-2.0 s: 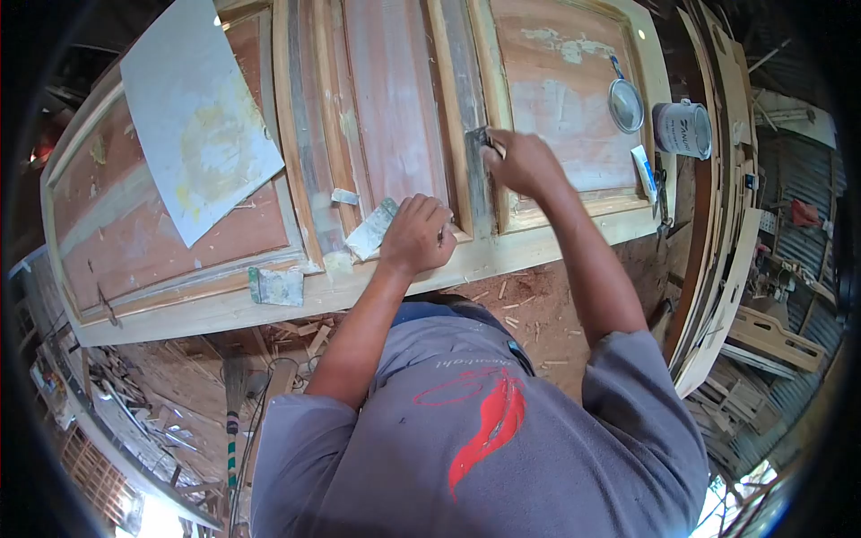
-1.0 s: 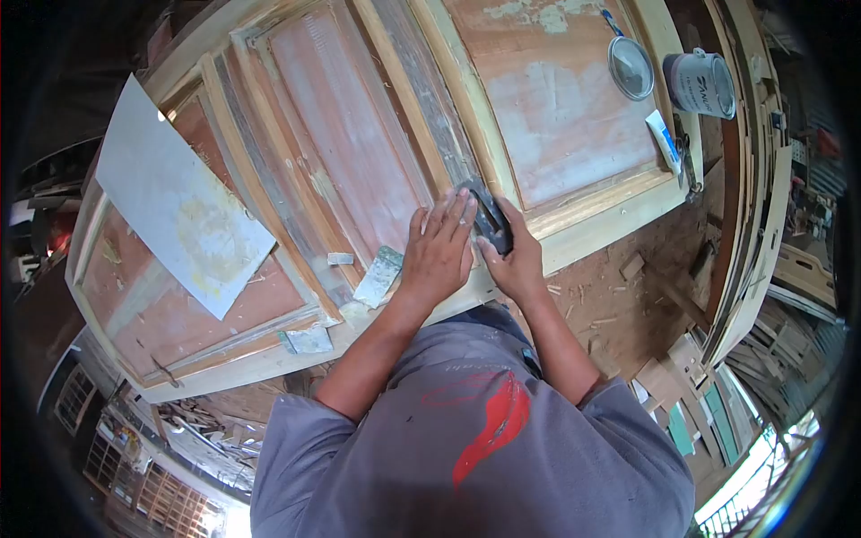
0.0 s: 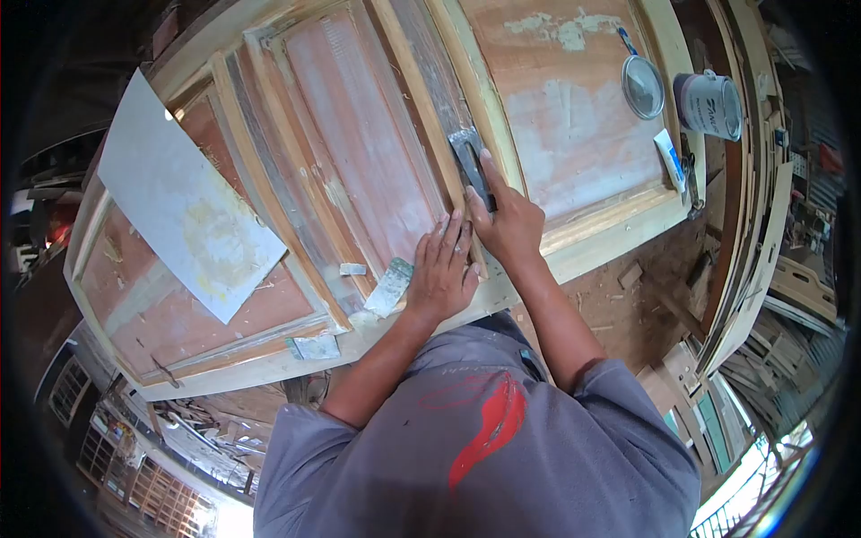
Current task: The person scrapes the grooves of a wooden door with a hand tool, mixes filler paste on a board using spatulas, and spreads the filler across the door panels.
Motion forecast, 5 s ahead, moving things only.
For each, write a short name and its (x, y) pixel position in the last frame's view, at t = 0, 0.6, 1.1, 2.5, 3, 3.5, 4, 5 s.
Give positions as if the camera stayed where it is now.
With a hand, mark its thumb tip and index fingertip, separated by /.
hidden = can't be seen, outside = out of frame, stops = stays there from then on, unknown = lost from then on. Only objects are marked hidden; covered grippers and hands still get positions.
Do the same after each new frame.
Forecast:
dark metal plane-blade scraper: (472, 164) (461, 134) (447, 105) outside outside outside outside (453, 15)
left hand: (475, 266)/(467, 223) (476, 269)/(467, 225) (477, 266)/(468, 222) (471, 261)/(466, 220) (472, 265)/(467, 222) (472, 262)/(468, 220) (473, 269)/(467, 224) (413, 39)/(399, 8)
right hand: (469, 190)/(484, 149) (458, 163)/(475, 125) (447, 132)/(463, 93) outside outside outside outside (444, 32)/(468, 6)

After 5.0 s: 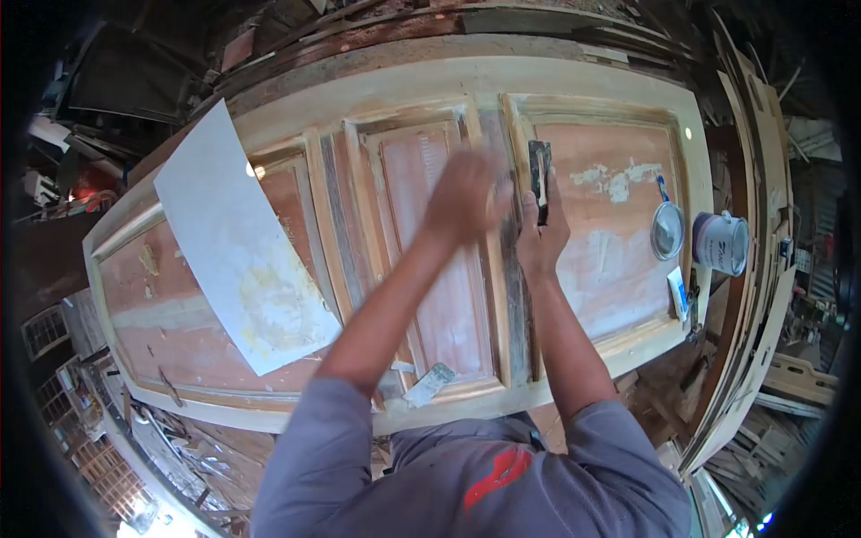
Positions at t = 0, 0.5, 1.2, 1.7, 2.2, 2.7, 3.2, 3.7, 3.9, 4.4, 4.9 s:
dark metal plane-blade scraper: (540, 178) (535, 179) (528, 179) (530, 199) (521, 394) (510, 420) (533, 485) outside outside outside outside
wide green-handled putty spatula: (430, 385) (430, 385) (430, 385) (430, 385) (430, 385) (431, 382) (425, 428) outside outside outside outside
left hand: (504, 194)/(498, 159) (460, 90)/(428, 60) (466, 150)/(455, 116) (398, 365)/(376, 329) (412, 440)/(404, 434) (429, 419)/(422, 410) (437, 483)/(424, 472) outside outside outside outside
right hand: (530, 194)/(552, 170) (533, 194)/(548, 175) (519, 192)/(540, 171) (524, 212)/(540, 191) (518, 406)/(538, 390) (507, 433)/(521, 413) (513, 501)/(530, 483) outside outside outside outside

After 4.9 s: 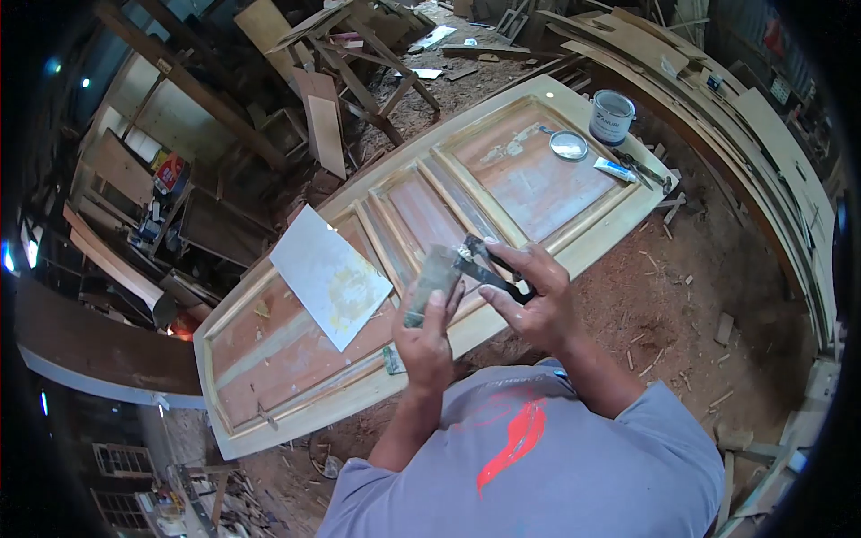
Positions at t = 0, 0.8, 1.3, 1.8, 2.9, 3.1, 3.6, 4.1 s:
dark metal plane-blade scraper: (492, 268) (494, 269) (496, 260) (492, 259) (505, 340) (503, 321) (476, 306) (472, 306)
wide green-handled putty spatula: (432, 285) (448, 278) (446, 274) (465, 304) (466, 319) (431, 294) (397, 297) (423, 321)
left hand: (439, 294)/(434, 270) (462, 287)/(454, 260) (454, 281)/(448, 257) (480, 303)/(477, 279) (447, 313)/(457, 310) (408, 291)/(414, 289) (373, 305)/(380, 298) (411, 340)/(414, 340)
right hand: (488, 292)/(492, 245) (495, 290)/(499, 237) (491, 281)/(499, 234) (488, 286)/(497, 234) (502, 323)/(504, 343) (502, 303)/(503, 321) (471, 307)/(475, 311) (408, 326)/(414, 326)

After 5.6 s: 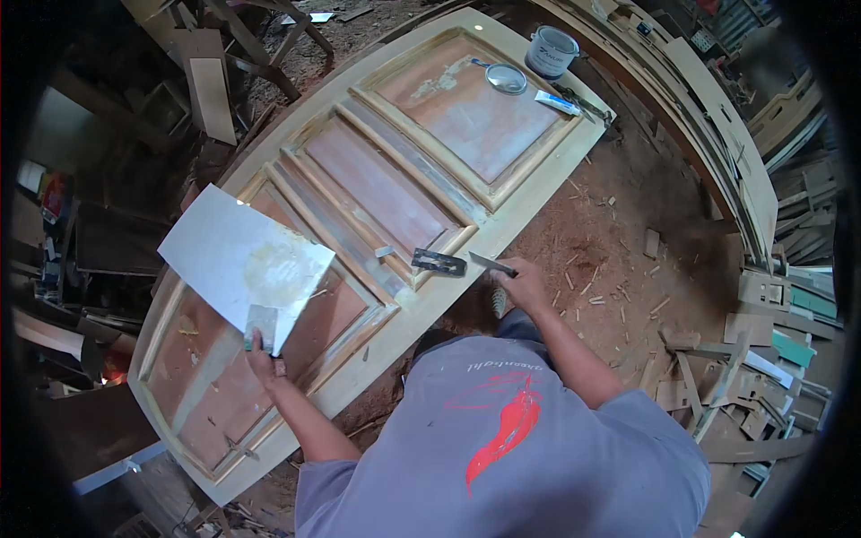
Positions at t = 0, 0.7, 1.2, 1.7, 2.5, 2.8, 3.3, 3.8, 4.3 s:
wide green-handled putty spatula: (261, 327) (310, 363) (260, 266) (282, 233) (300, 220) (342, 226) (455, 195) (431, 125) (440, 100)
narrower green-handled putty spatula: (492, 265) (384, 139) (523, 249) (513, 247) (514, 270) (536, 233) (546, 161) (567, 190) (561, 184)
white filler mixing board: (248, 266) (263, 265) (267, 181) (306, 162) (319, 143) (333, 123) (407, 95) (407, 69) (431, 74)
left hand: (253, 328)/(256, 322) (302, 368)/(292, 360) (253, 268)/(249, 258) (274, 234)/(272, 225) (292, 224)/(284, 210) (338, 229)/(323, 212) (460, 200)/(438, 182) (432, 125)/(417, 117) (437, 95)/(428, 95)
right hand: (496, 275)/(495, 266) (394, 128)/(387, 129) (514, 229)/(513, 232) (517, 232)/(501, 220) (524, 254)/(525, 255) (561, 205)/(556, 206) (583, 148)/(575, 148) (597, 159)/(586, 163) (586, 151)/(575, 145)

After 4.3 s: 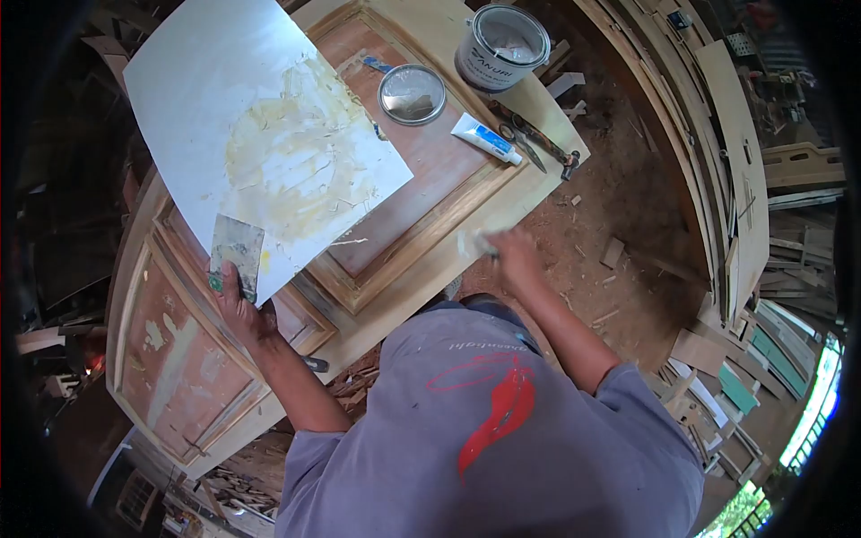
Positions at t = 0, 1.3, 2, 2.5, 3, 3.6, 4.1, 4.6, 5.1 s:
wide green-handled putty spatula: (235, 257) (258, 222) (275, 238) (322, 342) (312, 357) (303, 347) (295, 341) (292, 326) (296, 340)
narrower green-handled putty spatula: (476, 243) (469, 250) (400, 222) (371, 241) (348, 250) (345, 269) stops
white filler mixing board: (262, 141) (270, 139) (281, 157) (265, 164) stops
left hand: (223, 263)/(223, 246) (253, 223)/(255, 214) (273, 238)/(275, 240) (318, 349)/(316, 341) (307, 363)/(306, 353) (299, 353)/(301, 344) (292, 348)/(294, 338) (288, 333)/(292, 322) (292, 346)/(292, 335)
right hand: (495, 256)/(484, 241) (484, 260)/(473, 242) (409, 227)/(405, 221) (378, 238)/(374, 231) (355, 252)/(356, 249) (351, 273)/(353, 264) (348, 269)/(349, 261) (351, 267)/(356, 259) (351, 274)/(354, 265)

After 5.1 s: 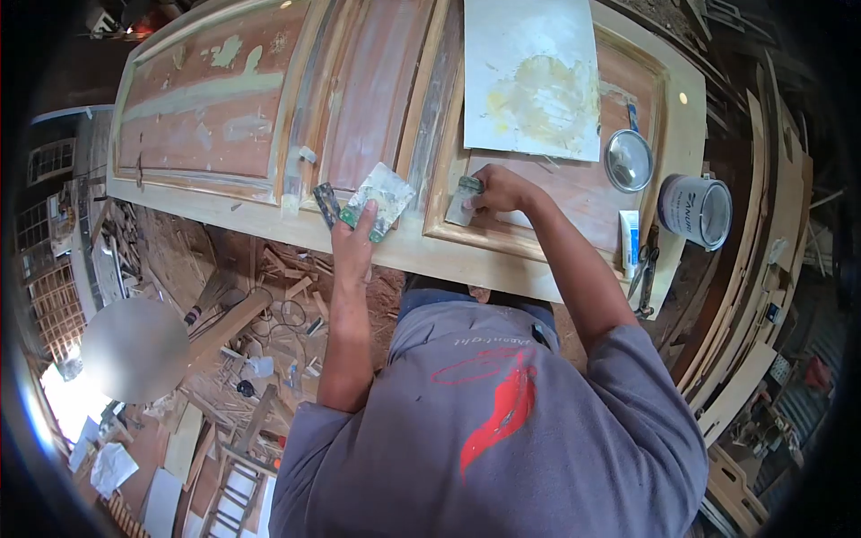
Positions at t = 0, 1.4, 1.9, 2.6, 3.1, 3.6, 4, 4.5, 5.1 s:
wide green-handled putty spatula: (378, 202) (374, 197) (377, 194) (378, 201) (451, 216) (489, 233) (504, 230) (517, 287) (515, 264)
narrower green-handled putty spatula: (464, 199) (455, 200) (456, 198) (503, 214) (519, 219) (564, 252) (571, 267) (609, 249) (649, 296)
left hand: (372, 202)/(377, 194) (369, 198)/(376, 194) (371, 194)/(378, 189) (374, 201)/(379, 194) (441, 211)/(455, 200) (483, 228)/(498, 210) (493, 226)/(509, 209) (510, 266)/(531, 253) (486, 258)/(512, 242)
right hand: (467, 209)/(473, 204) (458, 207)/(465, 201) (460, 208)/(460, 204) (503, 221)/(501, 219) (520, 230)/(521, 214) (557, 263)/(563, 246) (568, 268)/(574, 250) (624, 254)/(600, 226) (659, 304)/(645, 291)

